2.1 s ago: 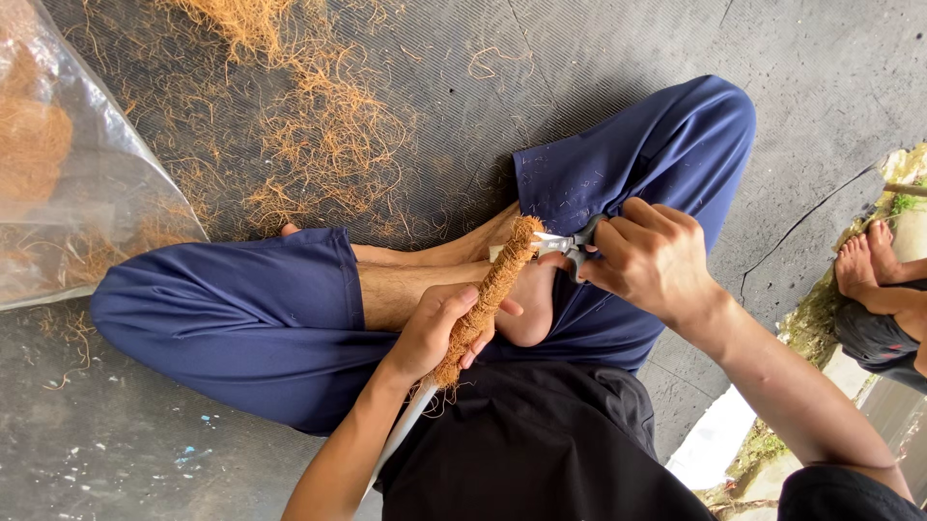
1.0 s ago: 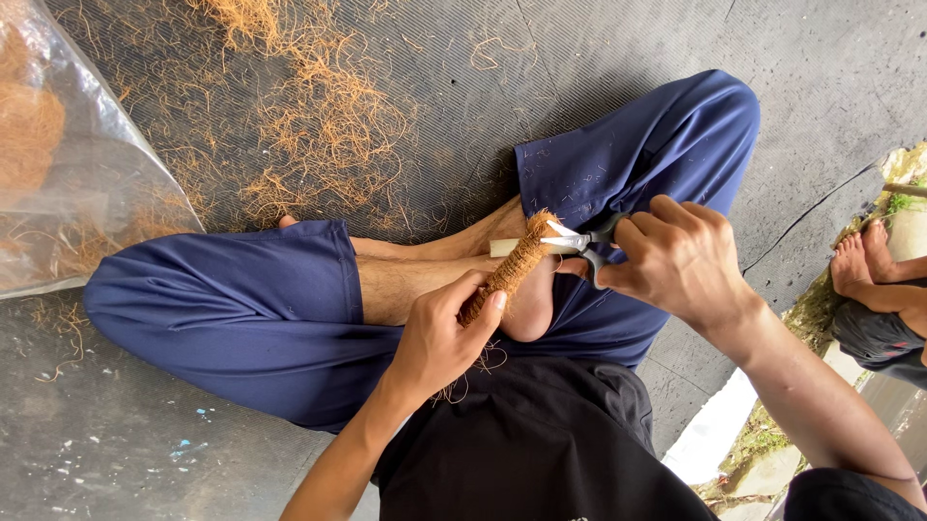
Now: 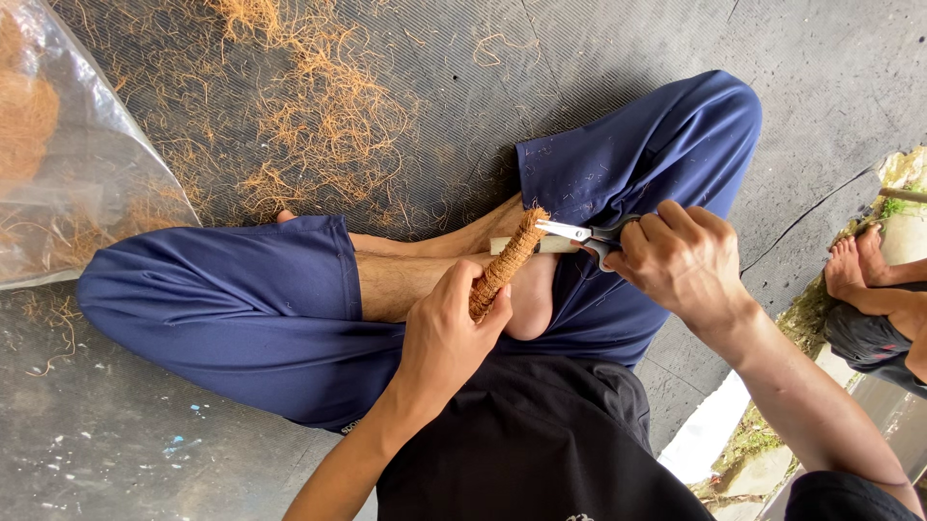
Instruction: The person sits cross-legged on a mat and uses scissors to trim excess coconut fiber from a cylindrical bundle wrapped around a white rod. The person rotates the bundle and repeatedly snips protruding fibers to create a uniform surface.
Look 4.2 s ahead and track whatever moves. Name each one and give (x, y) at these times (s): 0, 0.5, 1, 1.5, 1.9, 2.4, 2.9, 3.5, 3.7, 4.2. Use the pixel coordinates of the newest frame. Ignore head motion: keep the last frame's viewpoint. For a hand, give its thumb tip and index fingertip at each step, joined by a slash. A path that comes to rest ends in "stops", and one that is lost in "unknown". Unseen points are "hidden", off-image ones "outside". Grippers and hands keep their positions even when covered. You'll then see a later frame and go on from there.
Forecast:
coconut fiber wrapped white rod: (488, 287) (496, 286) (493, 282) (504, 284) (504, 284) (490, 296) (473, 302) stops
black-handled scissors: (591, 236) (585, 241) (601, 221) (596, 243) (602, 238) (617, 229) (572, 244) (553, 252) stops
left hand: (507, 287)/(482, 282) (512, 286)/(485, 281) (506, 282)/(483, 276) (511, 288)/(491, 282) (511, 288)/(490, 278) (503, 302)/(492, 293) (480, 277)/(513, 296) (469, 274)/(501, 312) stops
right hand: (601, 257)/(652, 257) (585, 255)/(651, 259) (585, 254)/(645, 252) (587, 300)/(642, 265) (606, 279)/(669, 256) (600, 289)/(642, 256) (554, 296)/(570, 247) (537, 292)/(599, 282) (537, 287)/(592, 280) (537, 285)/(588, 274)

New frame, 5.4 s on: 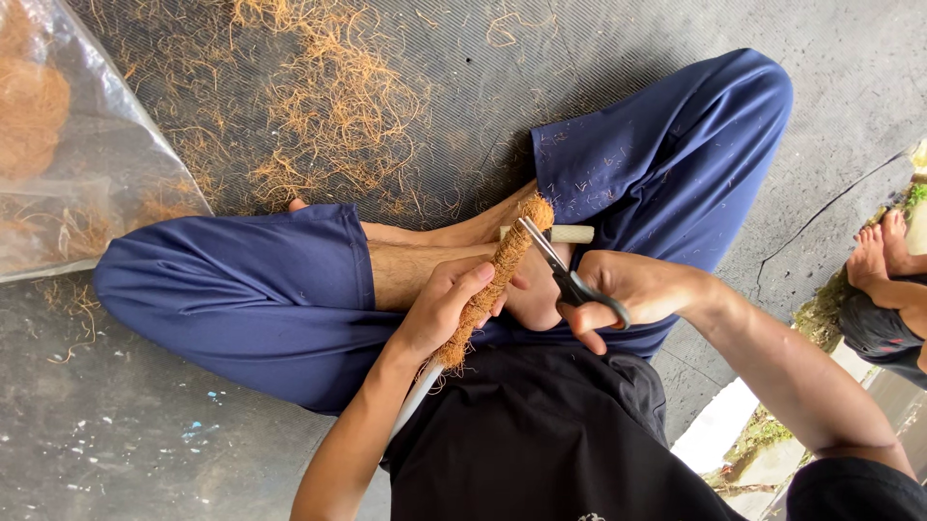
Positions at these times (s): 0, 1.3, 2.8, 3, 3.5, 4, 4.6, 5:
coconut fiber wrapped white rod: (482, 297) (487, 281) (487, 272) (488, 268) (489, 269) (486, 263) (478, 266) (477, 263)
black-handled scissors: (563, 275) (556, 258) (575, 233) (586, 229) (581, 231) (584, 227) (562, 218) (558, 215)
left hand: (491, 264)/(523, 287) (507, 262)/(501, 247) (516, 261)/(491, 237) (514, 260)/(490, 236) (514, 259)/(490, 236) (507, 255)/(489, 233) (481, 234)/(491, 230) (477, 229)/(489, 228)
right hand: (571, 329)/(603, 347) (580, 274)/(611, 284) (594, 249)/(632, 265) (589, 248)/(645, 268) (608, 247)/(640, 266) (601, 245)/(637, 260) (553, 237)/(606, 252) (548, 234)/(606, 248)

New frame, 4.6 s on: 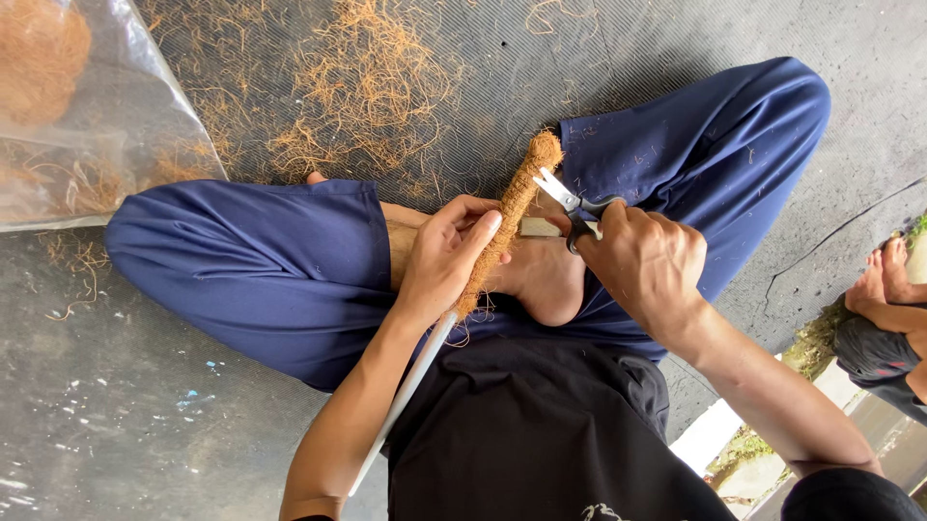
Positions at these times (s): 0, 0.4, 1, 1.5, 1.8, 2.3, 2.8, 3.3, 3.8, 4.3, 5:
black-handled scissors: (578, 207) (573, 204) (593, 197) (586, 208) (587, 193) (550, 231) (551, 225) (551, 281) (533, 272) stops
left hand: (497, 216)/(506, 214) (493, 211)/(504, 211) (491, 217)/(502, 216) (490, 222)/(513, 223) (490, 230)/(516, 215) (479, 212)/(499, 195) (480, 210)/(499, 193) (466, 200)/(502, 197) (474, 205)/(509, 198) (473, 204)/(507, 206) (475, 210)/(498, 199)
right hand: (567, 226)/(620, 245) (561, 223)/(620, 240) (567, 235)/(624, 230) (563, 248)/(609, 252) (558, 229)/(592, 237) (552, 248)/(598, 244) (567, 235)/(591, 246) (567, 331)/(589, 337) (575, 299)/(587, 326) (566, 294)/(584, 321) (571, 292)/(586, 323)

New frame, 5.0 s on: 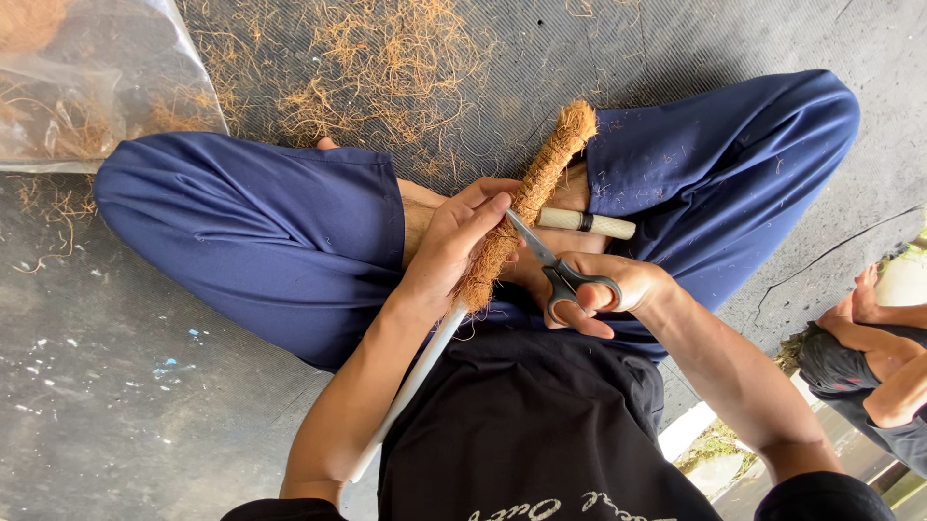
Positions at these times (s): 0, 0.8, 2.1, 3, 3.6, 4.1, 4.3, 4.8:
coconut fiber wrapped white rod: (508, 229) (511, 271) (501, 270) (501, 263) (504, 257) (516, 231) stops
black-handled scissors: (556, 266) (548, 276) (556, 265) (538, 268) (542, 281) (577, 247) (578, 232) (601, 210)
left hand: (503, 199)/(524, 189) (499, 245)/(521, 218) (494, 248)/(515, 227) (496, 238)/(506, 220) (494, 227)/(518, 210) (502, 238)/(519, 203) (505, 241)/(521, 208) (520, 245)/(521, 209)
right hand: (596, 293)/(600, 324) (610, 283)/(608, 337) (598, 280)/(608, 319) (585, 272)/(583, 311) (564, 312)/(579, 341) (582, 265)/(616, 267) (595, 245)/(624, 259) (593, 220)/(637, 236)

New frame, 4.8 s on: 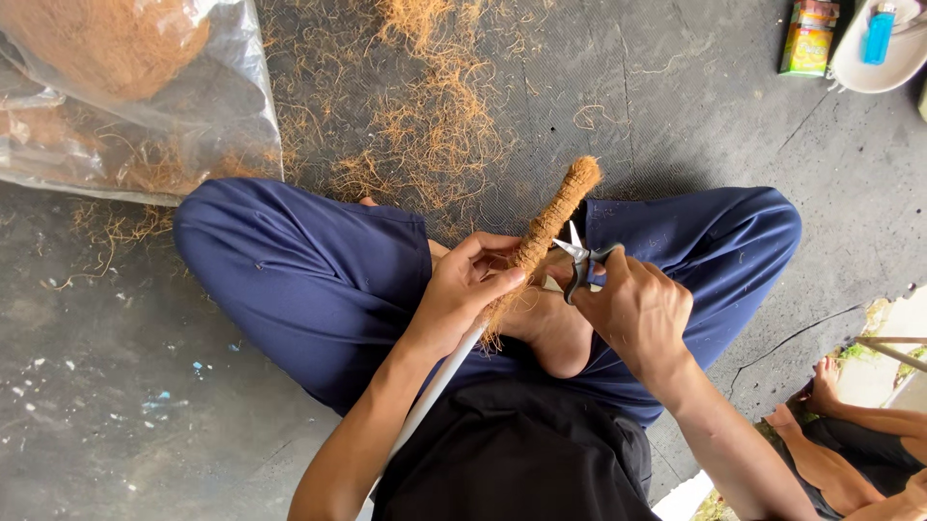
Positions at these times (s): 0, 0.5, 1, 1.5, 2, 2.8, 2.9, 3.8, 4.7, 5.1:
coconut fiber wrapped white rod: (521, 262) (521, 257) (515, 256) (518, 255) (519, 253) (519, 249) (518, 249) (514, 245) stops
black-handled scissors: (584, 258) (586, 248) (591, 246) (581, 243) (579, 245) (576, 246) (570, 244) (577, 241) (566, 243) (582, 237)
left hand: (520, 275)/(522, 246) (526, 274)/(519, 240) (523, 266)/(514, 238) (528, 266)/(518, 240) (529, 265)/(519, 240) (528, 263)/(520, 236) (527, 262)/(520, 237) (523, 258)/(517, 238) (525, 260)/(515, 232) (520, 256)/(511, 228)
right hand: (576, 266)/(613, 282) (596, 274)/(614, 273) (606, 257)/(627, 275) (599, 260)/(624, 277) (586, 254)/(621, 274) (574, 263)/(616, 275) (559, 259)/(613, 276) (596, 267)/(619, 279) (557, 258)/(610, 282) (581, 247)/(618, 269)

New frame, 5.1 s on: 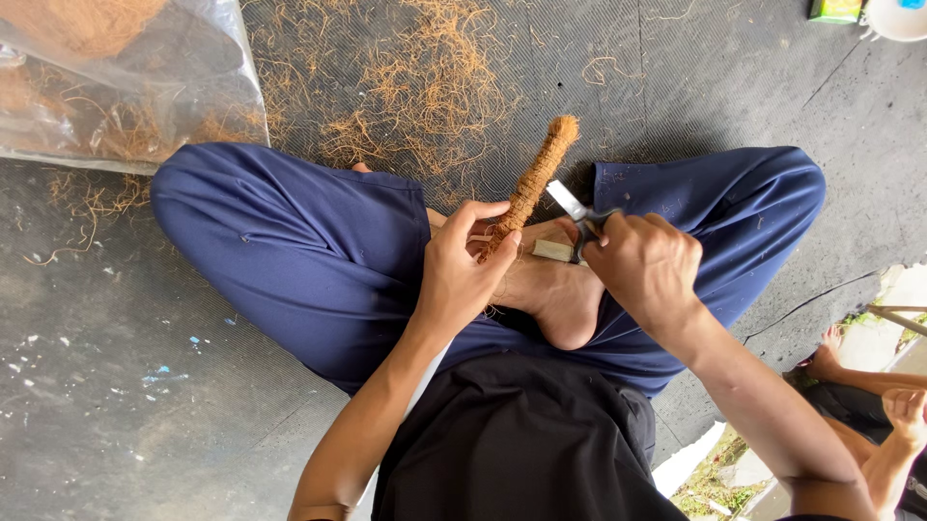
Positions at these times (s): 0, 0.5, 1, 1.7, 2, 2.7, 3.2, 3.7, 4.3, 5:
black-handled scissors: (585, 217) (565, 219) (565, 219) (576, 222) (583, 217) (599, 200) (587, 208) (595, 215) (589, 210) (595, 206)
left hand: (518, 237)/(509, 207) (516, 238)/(510, 212) (518, 240)/(510, 215) (515, 237)/(505, 208) (511, 237)/(504, 209) (498, 236)/(509, 221) (509, 238)/(510, 222) (508, 240)/(512, 222) (510, 242)/(509, 225) (514, 245)/(507, 224)
right hand: (584, 228)/(623, 251) (585, 235)/(605, 250) (556, 232)/(612, 257) (574, 243)/(606, 247) (569, 236)/(613, 244) (576, 210)/(626, 230) (590, 229)/(614, 233) (559, 239)/(583, 234) (583, 233)/(619, 240) (607, 234)/(629, 240)

